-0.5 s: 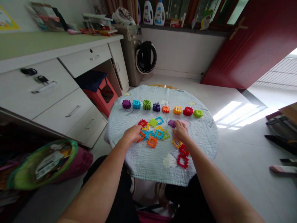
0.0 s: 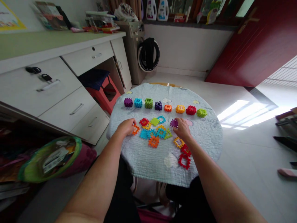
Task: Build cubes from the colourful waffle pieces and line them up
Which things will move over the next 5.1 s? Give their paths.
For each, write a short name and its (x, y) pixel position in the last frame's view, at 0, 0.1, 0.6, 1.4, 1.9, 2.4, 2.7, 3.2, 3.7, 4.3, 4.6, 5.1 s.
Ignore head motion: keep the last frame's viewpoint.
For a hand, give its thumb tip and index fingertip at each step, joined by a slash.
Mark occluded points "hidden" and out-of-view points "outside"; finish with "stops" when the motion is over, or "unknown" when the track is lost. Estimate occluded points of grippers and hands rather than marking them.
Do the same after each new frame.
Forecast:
solid purple waffle piece: (174, 123) (174, 122) (159, 132) (127, 100) stops
red waffle frame: (184, 161) (184, 161) (184, 161) (184, 161) (184, 161) (184, 161) (184, 161) (184, 161) (184, 161) (184, 161) (182, 161) (194, 135)
left hand: (134, 128)/(137, 126) (133, 127)/(136, 122) (162, 140)/(163, 126) (124, 104)/(128, 97) (125, 103)/(130, 99) (128, 105)/(132, 95) (134, 124)/(141, 118) (132, 128)/(136, 121) (141, 129)/(144, 123) (145, 128)/(147, 122) stops
right hand: (175, 127)/(174, 120) (175, 127)/(174, 118) (162, 138)/(159, 122) (167, 136)/(164, 122) (168, 136)/(165, 123) (173, 134)/(171, 123) (177, 134)/(175, 127) (183, 133)/(179, 127) (189, 144)/(187, 143) (186, 140)/(185, 137) (181, 170)/(180, 153) (196, 135)/(194, 130)

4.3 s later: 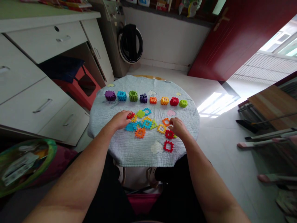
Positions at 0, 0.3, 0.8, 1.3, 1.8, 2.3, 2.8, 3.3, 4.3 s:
red waffle frame: (168, 146) (166, 147) (177, 123) (176, 123) (169, 130) (168, 131) (168, 132) (176, 108) (175, 97)
red waffle square: (169, 134) (169, 134) (169, 134) (169, 134) (168, 134) (167, 134) (167, 134) (177, 108) (174, 98)
right hand: (170, 128)/(169, 125) (166, 155)/(165, 140) (178, 123)/(177, 119) (173, 125)/(177, 121) (168, 137)/(167, 131) (168, 137)/(167, 130) (169, 136)/(169, 130) (175, 113)/(176, 107) (176, 101)/(174, 97)

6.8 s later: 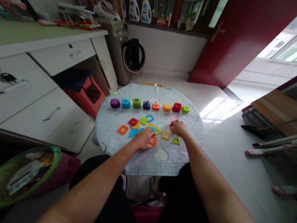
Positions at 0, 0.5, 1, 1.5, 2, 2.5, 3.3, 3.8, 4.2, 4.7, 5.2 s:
orange waffle frame: (172, 128) (155, 138) (153, 140) (154, 132) (152, 131) (157, 111) (155, 105) stops
orange waffle square: (153, 141) (153, 141) (152, 141) (153, 134) (152, 132) (157, 112) (155, 106) (154, 105) hidden hidden hidden
red waffle square: (133, 121) (133, 121) (133, 121) (133, 121) (133, 121) (133, 121) (133, 121) (133, 121) (133, 121) (168, 120) (171, 127)
left hand: (151, 145)/(153, 137) (145, 128)/(148, 122) (146, 131)/(149, 127) (156, 132)/(155, 128) (153, 133)/(153, 126) (141, 120)/(140, 116) (128, 112)/(126, 109) (123, 112)/(122, 108) (120, 112)/(119, 109) (130, 119)/(131, 115) (139, 128)/(136, 122)
right hand: (174, 130)/(171, 125) (153, 143)/(156, 136) (152, 144)/(154, 138) (154, 137)/(153, 130) (149, 136)/(149, 128) (155, 115)/(156, 109) (156, 108)/(156, 105) (142, 113)/(142, 111) (133, 123)/(134, 118) (167, 124)/(166, 120) (171, 132)/(170, 124)

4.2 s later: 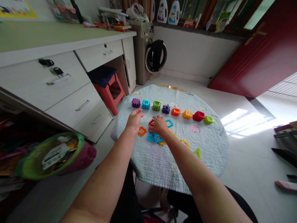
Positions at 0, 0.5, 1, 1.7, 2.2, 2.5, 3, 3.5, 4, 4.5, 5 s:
orange waffle square: (142, 131) (142, 131) (142, 131) hidden hidden hidden (156, 135) (155, 138) hidden hidden hidden
red waffle square: (152, 124) (191, 130) (191, 138) (200, 125) (201, 114) stops
blue waffle square: (170, 137) (170, 137) (170, 137) (170, 137) (170, 137) (170, 137) (170, 137) (170, 137) (175, 140) (175, 133) (173, 134)
blue waffle square: (157, 138) (157, 138) (157, 138) (161, 136) (170, 137) (170, 137) (170, 137) (170, 137) (171, 141) (171, 134) (170, 134)
left hand: (143, 114)/(143, 110) (152, 123)/(152, 118) (157, 133)/(154, 126) (152, 133)/(156, 131) (150, 131)/(151, 126) (151, 138)/(151, 127) (152, 138)/(155, 132) (153, 137)/(155, 132) (166, 144)/(166, 136) (169, 140)/(168, 130) (169, 141)/(170, 131)
right hand: (152, 126)/(153, 121) (189, 134)/(187, 129) (191, 143)/(190, 134) (199, 131)/(198, 122) (204, 118)/(201, 111) (204, 118)/(202, 110) (196, 139)/(193, 131) (181, 144)/(179, 137) (175, 146)/(174, 136) (174, 139)/(175, 130) (173, 141)/(173, 132)

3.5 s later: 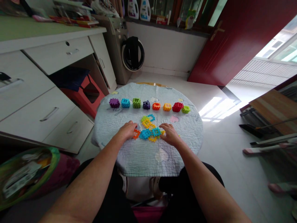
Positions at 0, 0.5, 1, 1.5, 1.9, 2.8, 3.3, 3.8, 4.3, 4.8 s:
blue waffle square: (156, 132) (157, 132) (155, 126) (154, 127) (153, 129) (141, 130) (143, 132) (144, 135) (126, 118) (125, 99)
blue waffle square: (146, 133) (148, 132) (148, 126) (149, 127) (143, 132) (141, 132) (142, 133) (144, 136) (126, 119) (126, 100)
left hand: (134, 134)/(137, 128) (148, 137)/(148, 131) (150, 133)/(148, 124) (149, 133)/(150, 124) (137, 132)/(138, 124) (136, 134)/(143, 126) (141, 136)/(147, 130) (142, 139)/(146, 131) (128, 122)/(126, 113) (122, 103)/(125, 96)
right hand: (161, 135)/(159, 128) (157, 137)/(155, 129) (154, 131)/(155, 123) (154, 133)/(153, 125) (152, 134)/(151, 125) (140, 136)/(141, 127) (143, 136)/(145, 121) (146, 139)/(145, 124) (145, 149)/(142, 140) (152, 146)/(149, 139)

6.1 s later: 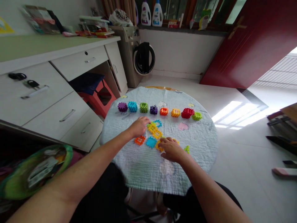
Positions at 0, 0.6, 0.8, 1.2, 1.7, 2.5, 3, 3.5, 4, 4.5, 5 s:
blue waffle frame: (157, 123) (157, 123) (157, 123) (157, 123) (157, 123) (156, 123) (154, 125) (154, 122) (159, 128) (161, 130) (161, 130)
solid green waffle piece: (150, 125) hidden hidden hidden hidden hidden hidden hidden hidden hidden (144, 128)
yellow waffle square: (153, 128) (154, 128) (153, 129) (156, 135) (164, 139) stops
left hand: (146, 127)/(151, 123) (153, 133)/(154, 124) (149, 132)/(151, 128) (151, 134)/(156, 134) (149, 129)/(151, 129) (154, 124)/(156, 122) (155, 130)/(155, 123) (156, 124)/(155, 121) (156, 128)/(162, 121) (160, 134)/(160, 130) (163, 133)/(158, 125)
right hand: (163, 154)/(158, 149) (167, 146)/(164, 141) (165, 148)/(162, 142) (161, 145)/(157, 137) (167, 142)/(166, 142) (166, 144)/(164, 140) stops

